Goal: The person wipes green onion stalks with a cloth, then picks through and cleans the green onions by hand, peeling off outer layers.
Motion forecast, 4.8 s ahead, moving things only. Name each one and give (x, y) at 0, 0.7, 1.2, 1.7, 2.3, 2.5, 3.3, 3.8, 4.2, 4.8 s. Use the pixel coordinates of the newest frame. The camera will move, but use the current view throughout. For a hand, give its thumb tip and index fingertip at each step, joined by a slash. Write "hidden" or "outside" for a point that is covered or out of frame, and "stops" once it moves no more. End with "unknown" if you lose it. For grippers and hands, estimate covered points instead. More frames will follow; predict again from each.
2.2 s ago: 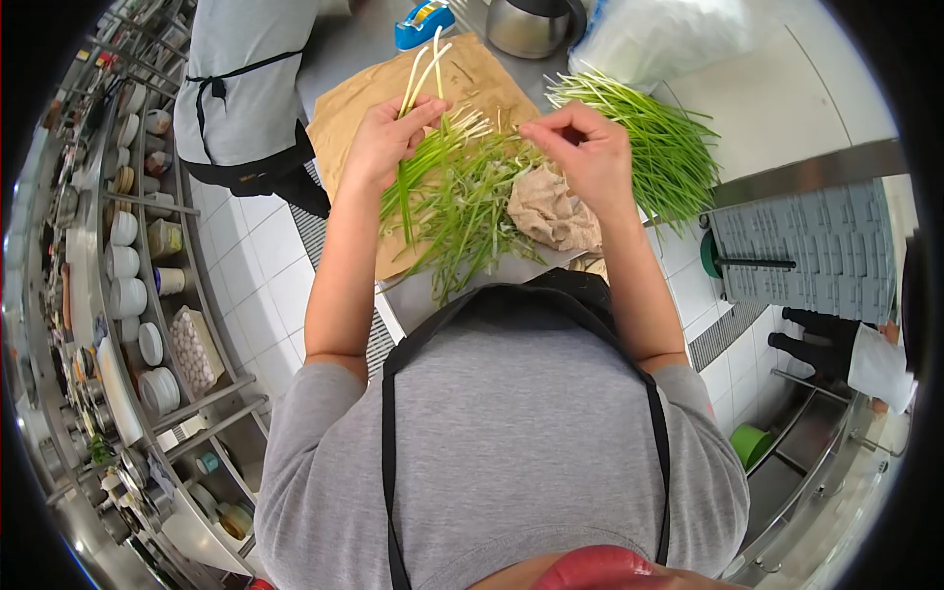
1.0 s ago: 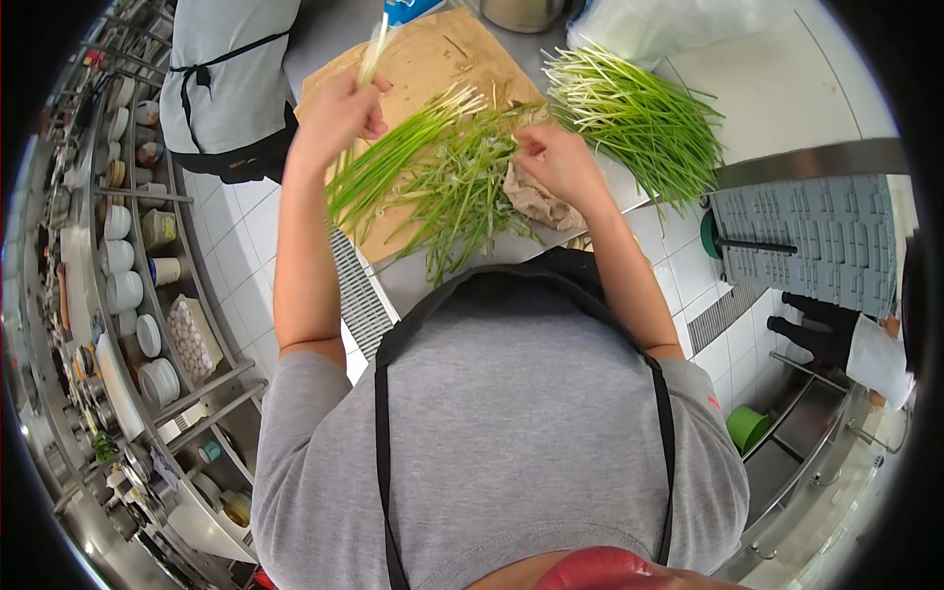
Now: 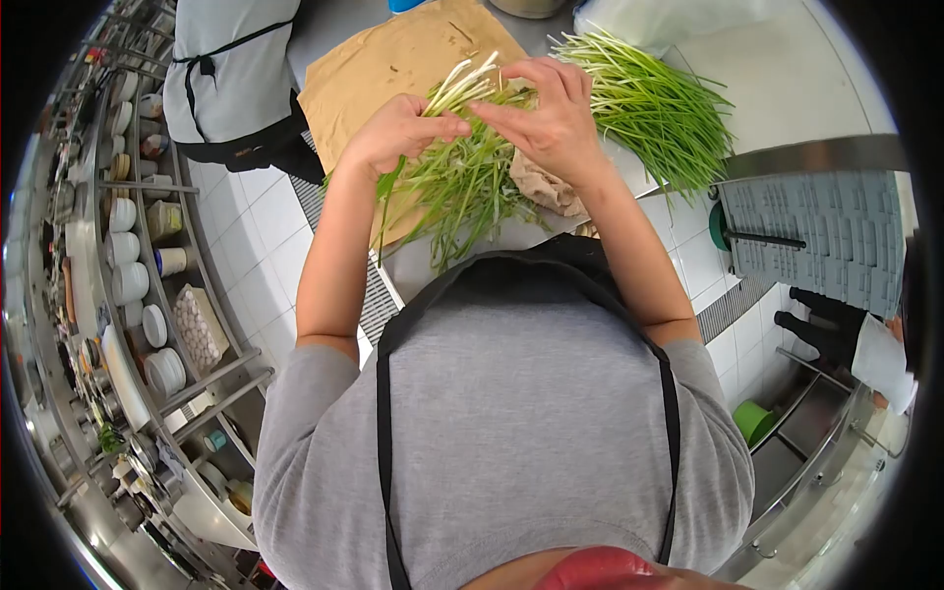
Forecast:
small bunch of green onion stalks: (415, 127) (386, 128) (401, 122) (429, 118) (412, 133) (371, 130) (400, 126) (406, 127) stops
left hand: (466, 128)/(456, 134) (408, 108)/(405, 119) (426, 121)/(415, 118) (475, 111)/(471, 116) (456, 134)/(449, 138) (396, 116)/(391, 126) (437, 119)/(431, 121) (448, 123)/(448, 128) (461, 126)/(458, 127) (454, 132)/(449, 142)
right hand: (503, 121)/(488, 113) (530, 127)/(531, 120) (513, 127)/(516, 124) (494, 100)/(488, 102) (593, 39)/(591, 37) (545, 87)/(548, 90) (471, 109)/(470, 114) (487, 102)/(485, 104) (482, 111)/(482, 115) (491, 105)/(490, 104)

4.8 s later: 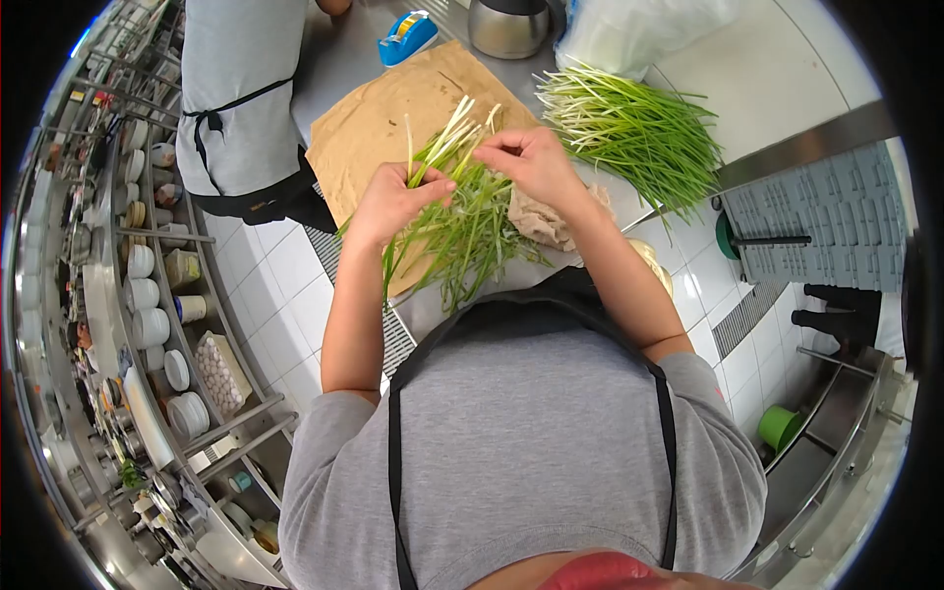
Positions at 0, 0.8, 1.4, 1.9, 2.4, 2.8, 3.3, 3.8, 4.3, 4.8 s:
small bunch of green onion stalks: (410, 189) (393, 190) (409, 193) (419, 193) (426, 188) stops
left hand: (449, 185)/(445, 195) (435, 189)/(429, 189) (451, 196)/(443, 197) (462, 197)/(452, 194) (465, 172)/(469, 177) (475, 179)/(471, 180) (474, 172)/(472, 174) (467, 166)/(463, 166) stops
right hand: (480, 157)/(480, 155) (480, 193)/(483, 184) (541, 88)/(536, 95) (495, 127)/(490, 135) (492, 137)/(494, 141) (499, 129)/(502, 132) (491, 161)/(499, 157) (488, 171)/(491, 154) (482, 177)/(485, 170) (506, 188)/(502, 176)

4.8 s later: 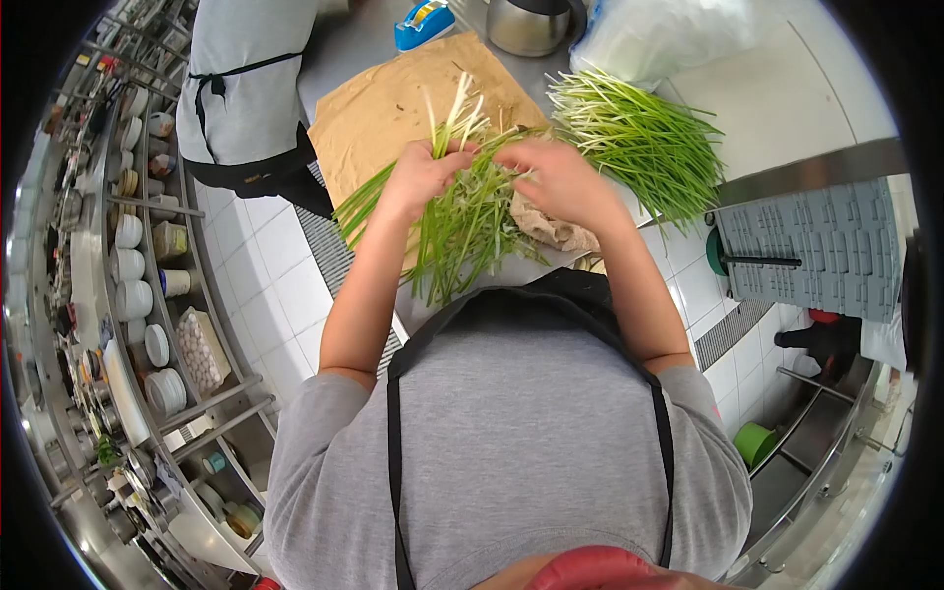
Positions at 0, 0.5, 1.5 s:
small bunch of green onion stalks: (435, 170) (445, 181) (462, 164)
right hand: (514, 182)/(511, 170) (509, 139)/(501, 127) (464, 142)/(444, 146)

